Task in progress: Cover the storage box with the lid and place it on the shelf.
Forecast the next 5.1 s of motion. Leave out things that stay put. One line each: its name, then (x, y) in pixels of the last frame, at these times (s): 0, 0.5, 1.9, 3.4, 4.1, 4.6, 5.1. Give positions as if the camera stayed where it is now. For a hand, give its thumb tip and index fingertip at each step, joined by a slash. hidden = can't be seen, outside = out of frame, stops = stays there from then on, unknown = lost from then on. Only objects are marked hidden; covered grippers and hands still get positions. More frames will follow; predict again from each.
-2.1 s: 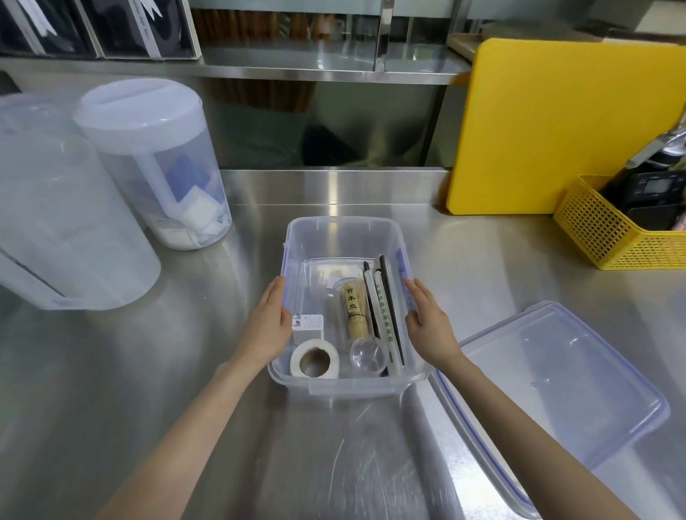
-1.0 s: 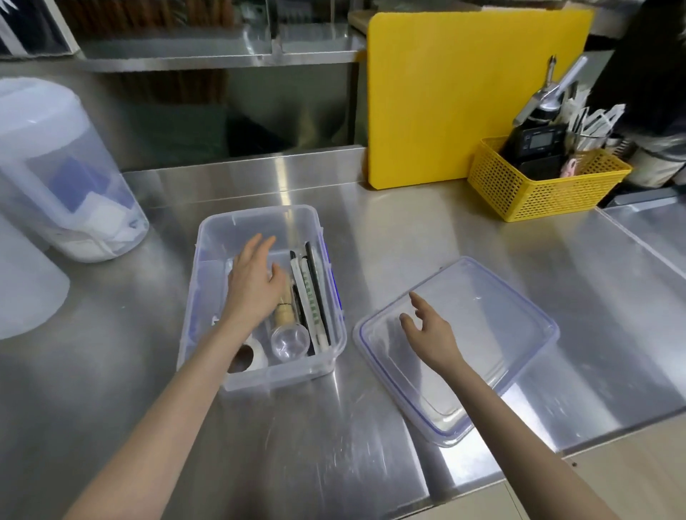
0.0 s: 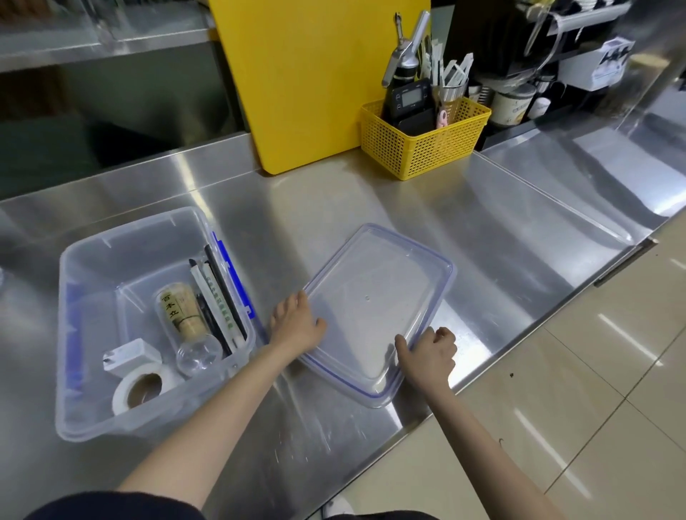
clear plastic storage box: (153, 324) (153, 324) (153, 324) (153, 324) (153, 324) (148, 310) (150, 310)
clear lid with blue seal: (370, 311) (364, 323) (172, 304) (143, 296) stops
left hand: (319, 316)/(297, 289) (315, 326)/(296, 308) (73, 352)/(55, 332) (57, 330)/(56, 319) (53, 332)/(74, 327) (58, 332)/(33, 328) (69, 331)/(71, 326)
right hand: (401, 335)/(425, 336) (407, 335)/(413, 340) (241, 273)/(261, 247) (207, 271)/(242, 257) (212, 271)/(229, 274) stops

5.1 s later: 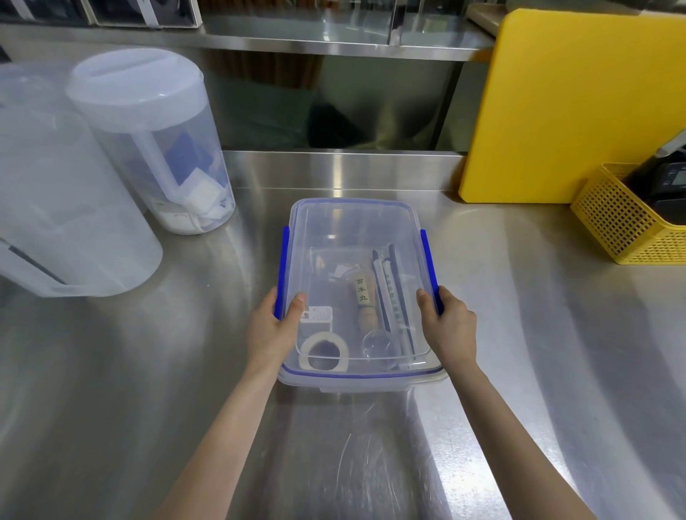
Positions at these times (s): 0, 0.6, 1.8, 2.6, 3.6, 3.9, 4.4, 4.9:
clear plastic storage box: (358, 300) (359, 299) (351, 247) (329, 83) (324, 43) (322, 34) (320, 21) (321, 10)
clear lid with blue seal: (358, 285) (359, 286) (350, 221) (322, 5) outside outside stops
left hand: (300, 291)/(295, 283) (301, 291)/(296, 281) (287, 250)/(282, 239) (262, 27)/(256, 36) outside outside outside outside
right hand: (423, 287)/(424, 294) (417, 294)/(424, 290) (422, 246)/(430, 234) (394, 26)/(398, 30) outside outside outside outside

